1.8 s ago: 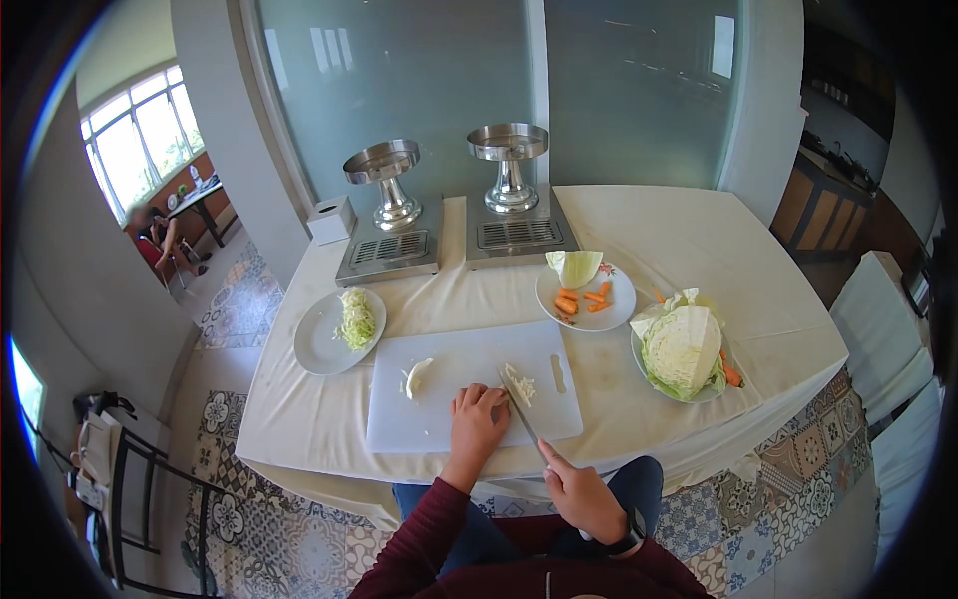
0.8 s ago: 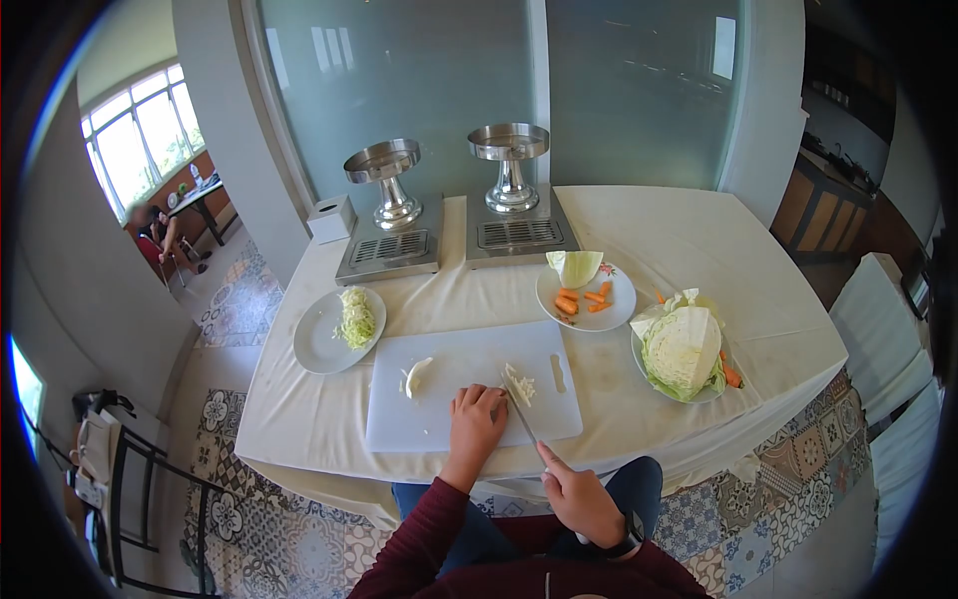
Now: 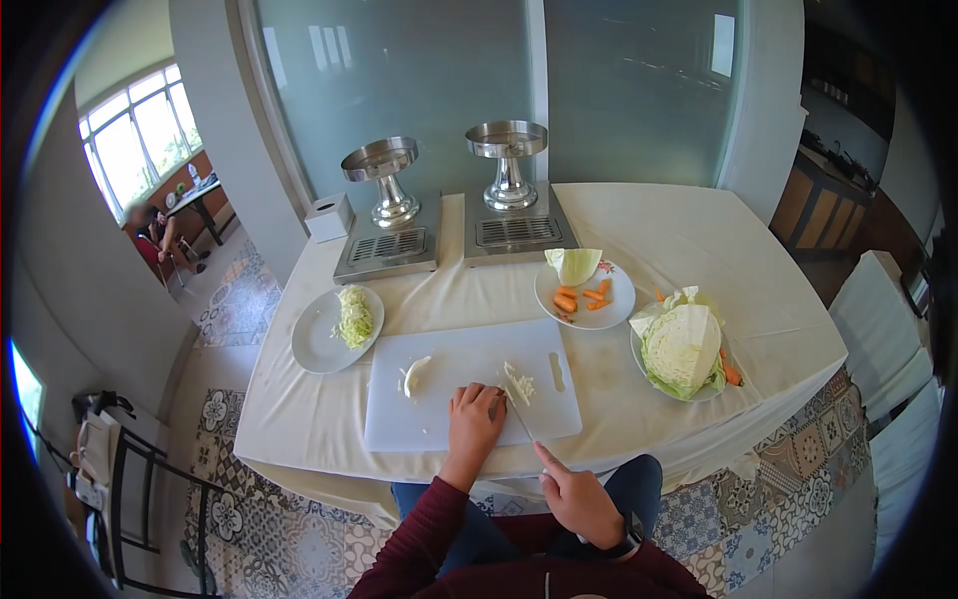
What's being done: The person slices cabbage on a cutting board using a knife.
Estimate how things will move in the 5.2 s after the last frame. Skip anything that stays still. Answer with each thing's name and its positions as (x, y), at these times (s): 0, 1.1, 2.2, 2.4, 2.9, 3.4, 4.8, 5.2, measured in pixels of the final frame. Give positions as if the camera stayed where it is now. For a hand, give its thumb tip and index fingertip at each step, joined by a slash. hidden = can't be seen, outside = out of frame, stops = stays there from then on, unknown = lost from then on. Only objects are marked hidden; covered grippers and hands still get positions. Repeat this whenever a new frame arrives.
right hand: (541, 479)/(541, 440) (527, 460)/(527, 424) (541, 471)/(540, 434) (539, 472)/(538, 434) (537, 475)/(537, 437) (542, 483)/(542, 445) (541, 477)/(539, 441) (539, 473)/(538, 435)

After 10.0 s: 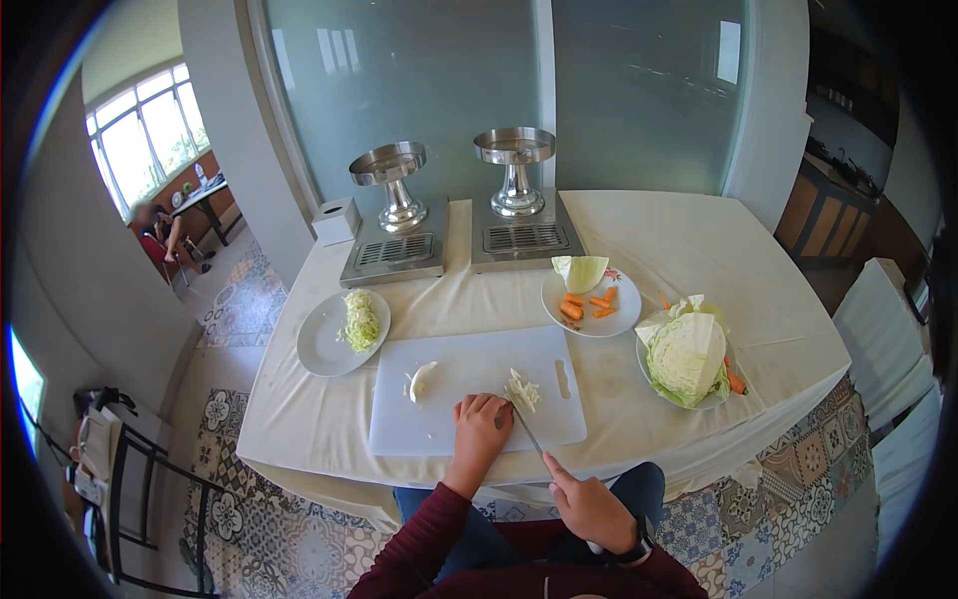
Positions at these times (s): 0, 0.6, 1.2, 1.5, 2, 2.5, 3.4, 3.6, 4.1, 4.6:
kitchen knife: (540, 451) (526, 427) (539, 440) (540, 439) (539, 438) (536, 441) (549, 461) (549, 461) (527, 425) (536, 441)
right hand: (552, 489)/(549, 452) (535, 470)/(534, 433) (551, 479)/(547, 446) (552, 479)/(549, 444) (551, 479)/(549, 443) (548, 483)/(546, 447) (562, 499)/(559, 464) (561, 499)/(558, 463) (538, 463)/(536, 430) (546, 481)/(545, 445)

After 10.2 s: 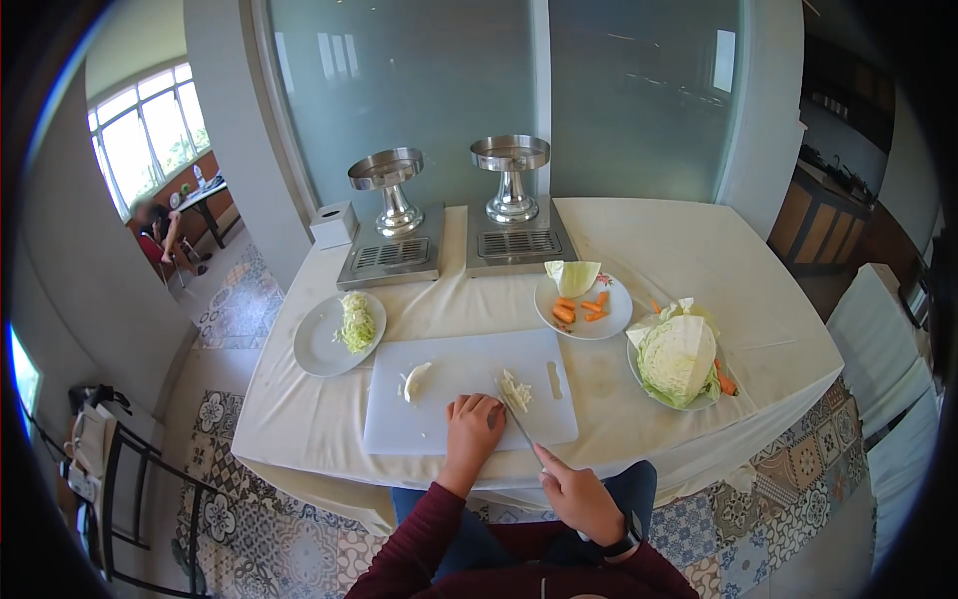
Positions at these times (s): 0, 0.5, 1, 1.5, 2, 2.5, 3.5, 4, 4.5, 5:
kitchen knife: (530, 439) (528, 443) (532, 447) (528, 443) (517, 422) (518, 428) (530, 437) (529, 442) (525, 438) (519, 430)
right hand: (542, 478)/(540, 444) (541, 483)/(540, 446) (541, 486)/(541, 451) (540, 485)/(538, 448) (525, 461)/(523, 427) (527, 465)/(526, 432) (543, 477)/(540, 443) (541, 481)/(539, 446) (534, 480)/(533, 445) (528, 471)/(527, 436)

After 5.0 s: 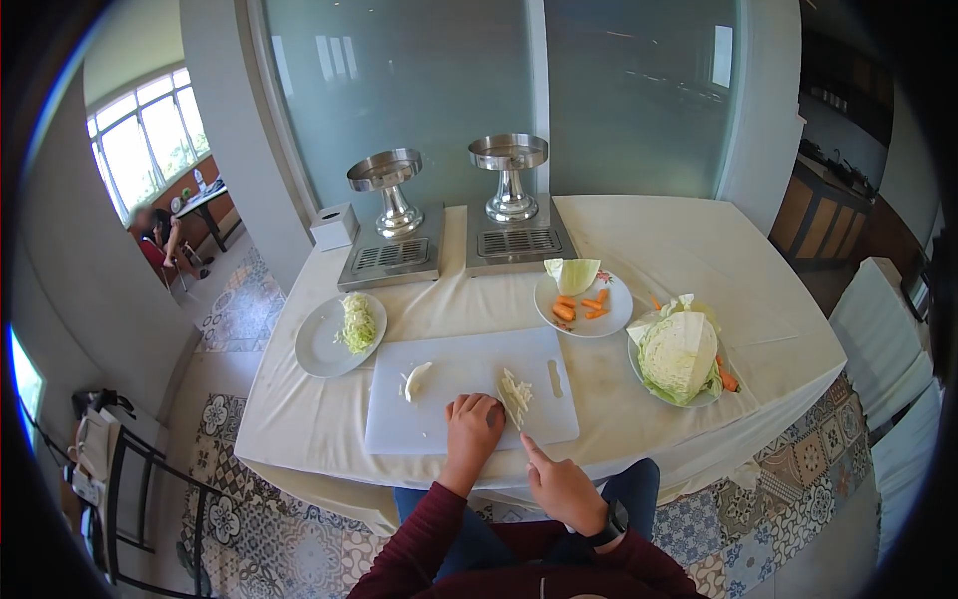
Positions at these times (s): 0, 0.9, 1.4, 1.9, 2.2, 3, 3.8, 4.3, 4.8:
kitchen knife: (519, 428) (528, 435) (527, 436) (527, 438) (528, 442) (532, 449) (530, 446) (530, 438) (530, 438)
right hand: (529, 470)/(527, 434) (541, 473)/(538, 438) (541, 476)/(539, 441) (538, 480)/(536, 443) (540, 483)/(538, 448) (542, 488)/(540, 450) (544, 487)/(542, 449) (543, 477)/(541, 442) (541, 479)/(540, 444)

